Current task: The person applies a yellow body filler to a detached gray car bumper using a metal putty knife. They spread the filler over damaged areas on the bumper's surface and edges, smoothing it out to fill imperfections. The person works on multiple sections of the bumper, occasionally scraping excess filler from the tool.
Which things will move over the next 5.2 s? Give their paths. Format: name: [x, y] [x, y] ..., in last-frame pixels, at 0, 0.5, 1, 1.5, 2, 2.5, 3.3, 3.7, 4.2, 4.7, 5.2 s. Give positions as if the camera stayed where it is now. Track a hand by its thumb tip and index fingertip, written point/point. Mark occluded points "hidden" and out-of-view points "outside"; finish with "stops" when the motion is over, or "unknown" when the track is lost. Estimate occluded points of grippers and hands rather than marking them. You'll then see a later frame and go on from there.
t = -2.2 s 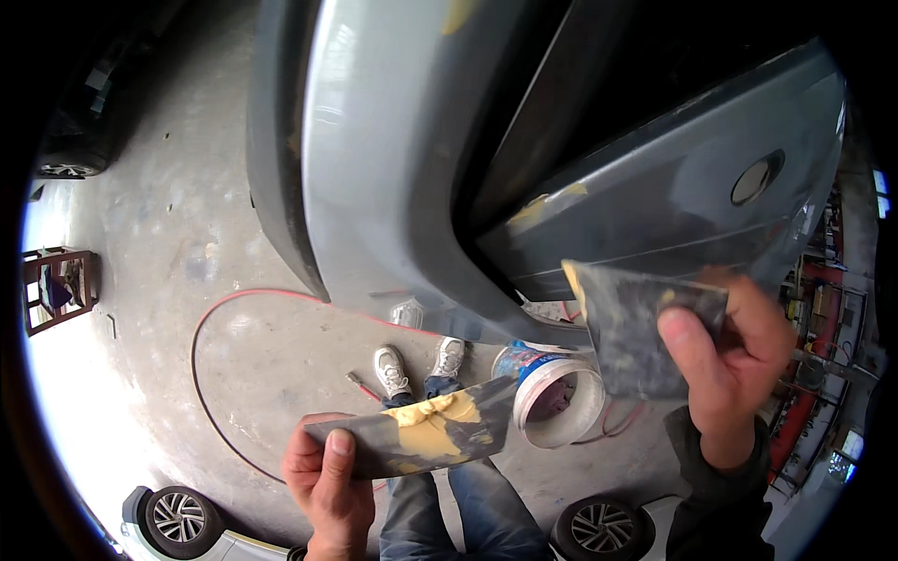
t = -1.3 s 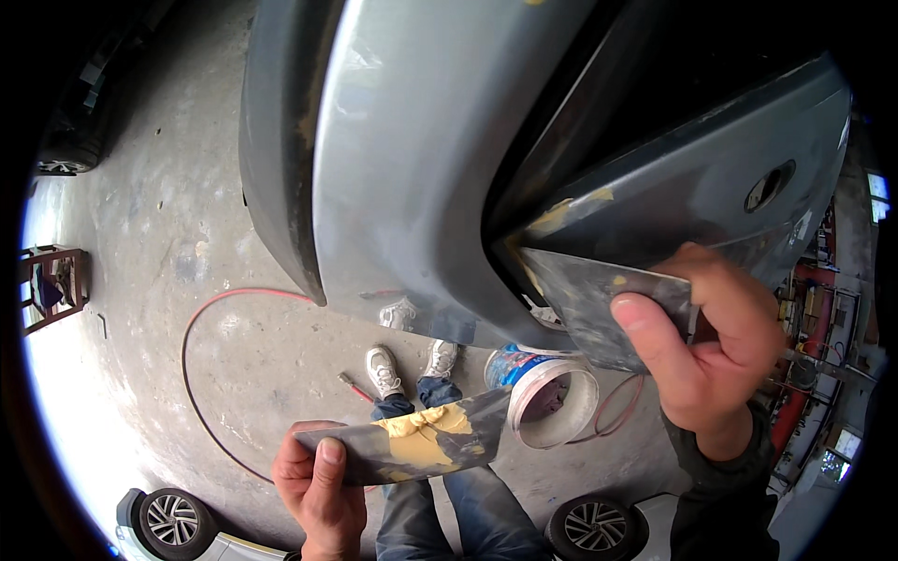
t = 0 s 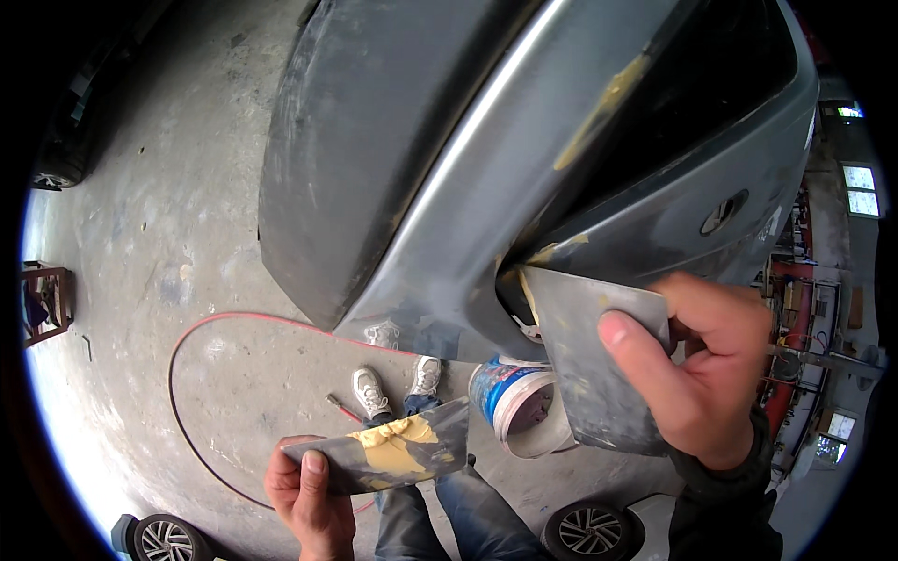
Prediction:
metal putty blade with yellow filler blob: [382, 452] [374, 453] [469, 516] [495, 488] [562, 482] [596, 472] [576, 456] [570, 437] [525, 432] [533, 433] [581, 414]
dark metal putty spreader: [596, 358] [637, 385] [603, 462] [586, 485] [620, 454] [709, 423] [609, 434] [600, 425] [607, 420] [596, 428] [601, 419]
left hand: [306, 452]/[316, 447] [301, 455]/[313, 450] [404, 489]/[403, 485] [427, 477]/[430, 462] [545, 498]/[522, 482] [569, 494]/[572, 476] [536, 458]/[521, 459] [539, 446]/[526, 439] [484, 448]/[472, 432] [492, 440]/[483, 429] [543, 418]/[546, 406]
right hand: [619, 323]/[637, 340] [657, 373]/[667, 368] [612, 452]/[596, 445] [582, 463]/[563, 464] [631, 443]/[636, 449] [707, 436]/[708, 424] [623, 433]/[616, 423] [620, 424]/[619, 410] [627, 427]/[635, 411] [620, 430]/[627, 416] [626, 421]/[628, 405]

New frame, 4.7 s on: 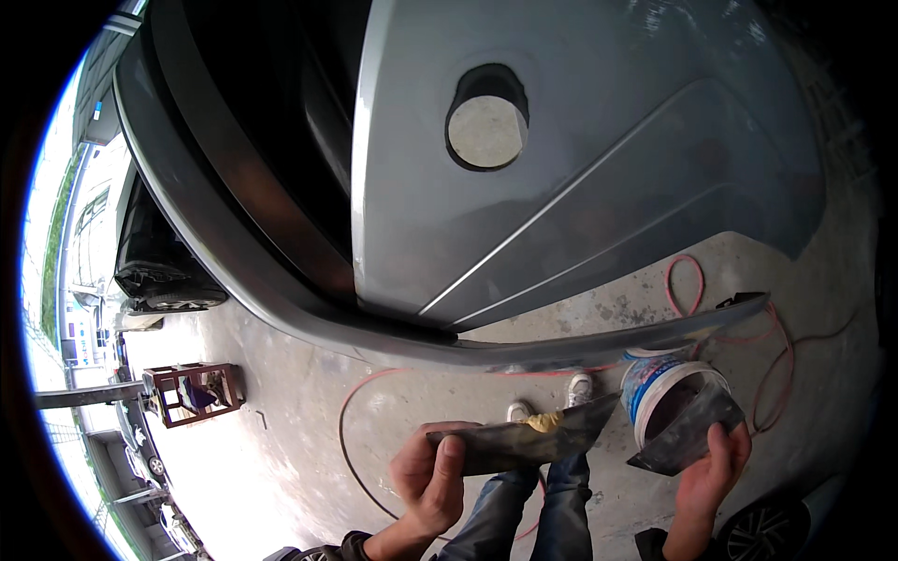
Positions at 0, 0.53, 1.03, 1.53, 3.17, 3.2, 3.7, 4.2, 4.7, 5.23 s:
metal putty blade with yellow filler blob: [522, 442] [603, 422] [654, 425] [611, 433] [578, 382] [573, 377] [545, 372] [536, 378] [539, 371] [553, 374]
dark metal putty spreader: [685, 432] [705, 418] [720, 428] [680, 445] [609, 403] [607, 402] [632, 363] [631, 349] [627, 347] [649, 350]
left hand: [449, 440]/[466, 433] [535, 425]/[553, 413] [594, 420]/[607, 412] [563, 421]/[569, 422] [549, 395]/[553, 385] [542, 390]/[545, 379] [528, 364]/[530, 364] [517, 363]/[517, 363] [517, 358]/[523, 356] [531, 366]/[538, 359]
right hand: [714, 433]/[729, 411] [736, 416]/[741, 393] [737, 432]/[736, 425] [705, 462]/[704, 446] [589, 422]/[590, 416] [590, 420]/[591, 414] [608, 373]/[616, 373] [600, 360]/[606, 357] [596, 361]/[600, 358] [617, 357]/[627, 357]

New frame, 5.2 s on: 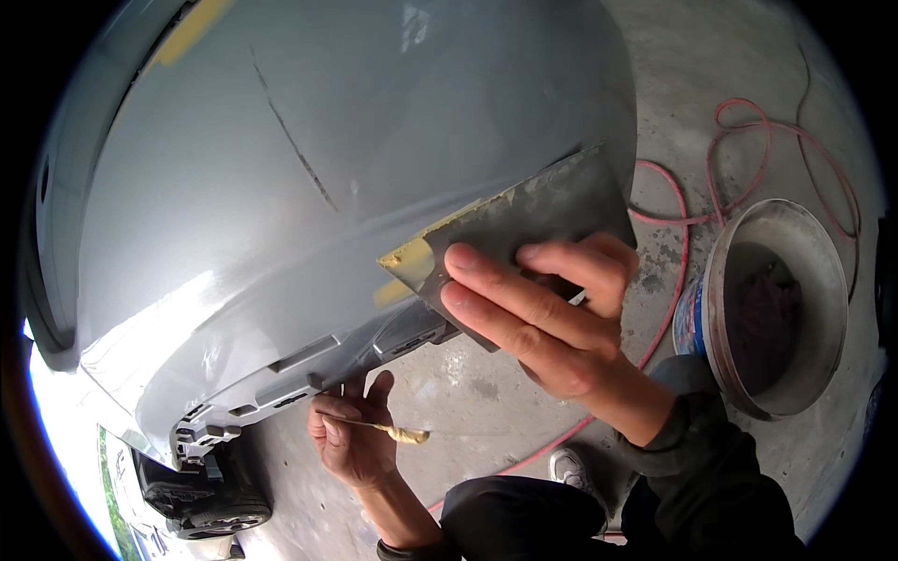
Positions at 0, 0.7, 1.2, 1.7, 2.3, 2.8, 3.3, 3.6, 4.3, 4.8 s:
metal putty blade with yellow filler blob: [410, 432] [407, 412] [401, 404] [404, 396] [406, 391] [409, 389] [404, 387] [401, 388] [402, 384] [432, 427]
dark metal putty spreader: [512, 241] [501, 256] [507, 282] [530, 240] [557, 218] [546, 227] [521, 269] [546, 241] [527, 276] [625, 343]
left hand: [325, 429]/[346, 416] [325, 420]/[345, 408] [314, 418]/[339, 401] [312, 419]/[334, 400] [312, 413]/[335, 397] [319, 423]/[329, 393] [316, 418]/[329, 390] [313, 418]/[330, 395] [311, 414]/[333, 396] [359, 425]/[387, 409]
right hand: [466, 317]/[454, 291] [459, 329]/[442, 302] [467, 350]/[459, 330] [483, 310]/[475, 285] [511, 288]/[509, 260] [503, 298]/[497, 270] [478, 334]/[471, 312] [505, 304]/[498, 277] [493, 340]/[484, 321] [643, 370]/[630, 343]

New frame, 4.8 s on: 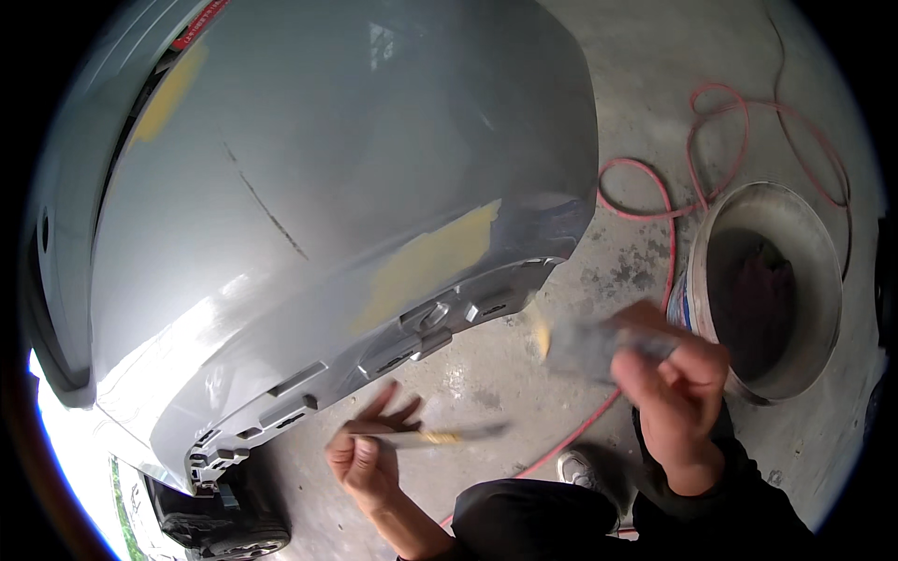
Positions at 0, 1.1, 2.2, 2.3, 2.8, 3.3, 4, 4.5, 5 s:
metal putty blade with yellow filler blob: [428, 438] [388, 462] [442, 455] [459, 458] [506, 460] [448, 481] outside outside outside
dark metal putty spreader: [596, 348] [436, 321] [571, 419] [557, 415] [602, 403] [538, 458] outside [706, 525] [731, 507]
left hand: [358, 440]/[385, 423] [309, 446]/[321, 447] [366, 474]/[382, 465] [389, 482]/[406, 470] [493, 465]/[500, 449] [373, 475]/[394, 470] [173, 544]/[202, 560] outside outside
right hand: [617, 372]/[600, 348] [403, 355]/[390, 327] [587, 408]/[593, 409] [575, 406]/[597, 417] [626, 394]/[622, 396] [574, 452]/[537, 446] [184, 558]/[245, 412] [779, 460]/[737, 443] [781, 468]/[755, 457]

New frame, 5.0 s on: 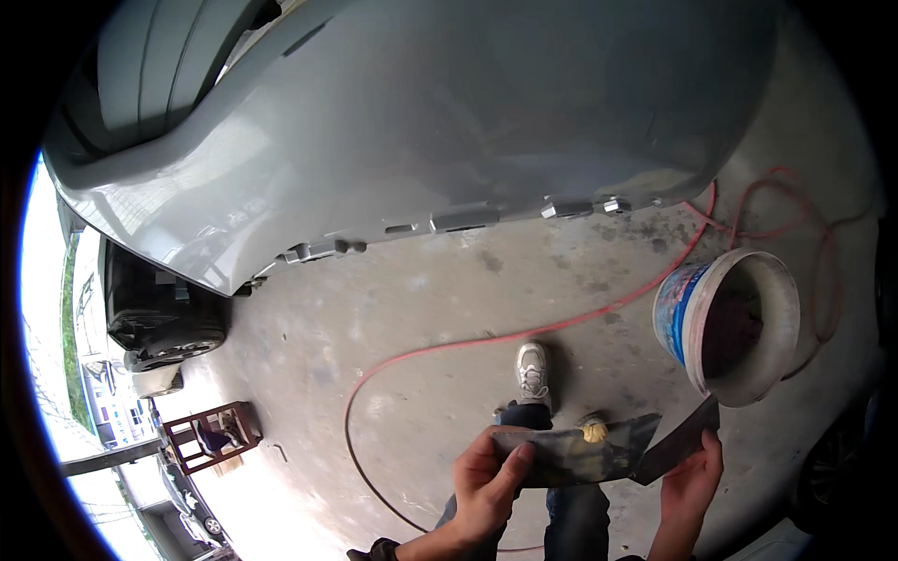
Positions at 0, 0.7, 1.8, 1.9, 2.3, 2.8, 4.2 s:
metal putty blade with yellow filler blob: [575, 453] [614, 429] [83, 137] [81, 126] [99, 91] [106, 96] outside
dark metal putty spreader: [676, 440] [682, 413] hidden hidden hidden hidden hidden
left hand: [524, 447]/[531, 435] [562, 428]/[570, 416] [60, 211]/[79, 204] [56, 196]/[77, 188] [57, 175]/[81, 172] [65, 191]/[88, 206] outside/[304, 20]
right hand: [715, 433]/[702, 415] [712, 409]/[700, 390] unknown

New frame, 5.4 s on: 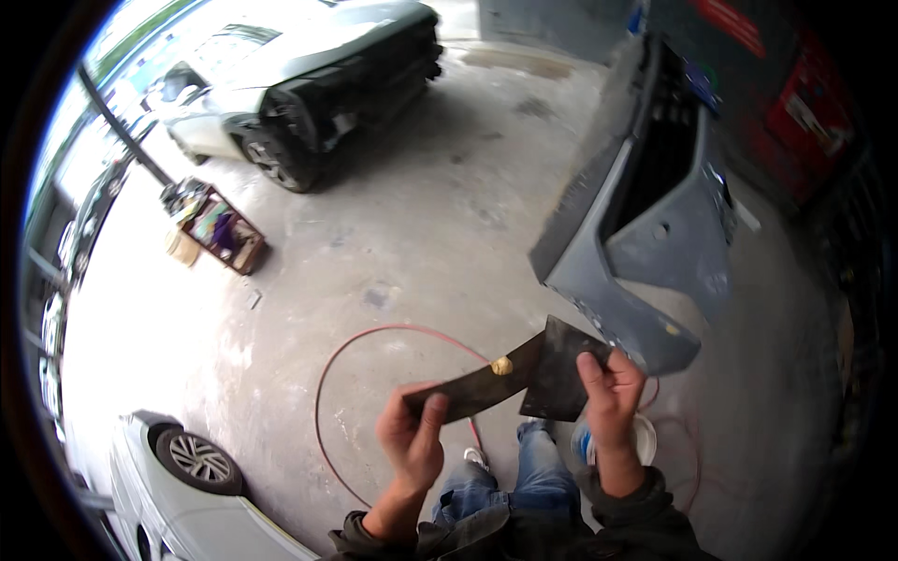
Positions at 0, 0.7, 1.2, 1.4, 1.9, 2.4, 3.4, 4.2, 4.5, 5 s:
metal putty blade with yellow filler blob: [477, 388] [448, 375] [341, 341] [254, 332] [250, 246] [276, 202] [352, 144] [369, 112] [363, 122] [356, 135]
dark metal putty spreader: [565, 369] [461, 295] [397, 273] [347, 228] [283, 229] [283, 130] [401, 151] [415, 134] [380, 132] [373, 111]
left hand: [440, 397]/[437, 385] [423, 400]/[417, 389] [303, 352]/[304, 348] [237, 316]/[244, 316] [264, 207]/[264, 216] [274, 149]/[283, 150] [371, 114]/[384, 118] [363, 102]/[370, 105] [360, 126]/[363, 122] [349, 127]/[349, 132]
right hand: [584, 359]/[582, 365] [493, 282]/[475, 272] [398, 279]/[375, 276] [343, 216]/[348, 225] [287, 208]/[284, 222] [288, 124]/[286, 136] [414, 137]/[410, 148] [421, 128]/[415, 145] [393, 123]/[388, 138] [377, 112]/[380, 108]

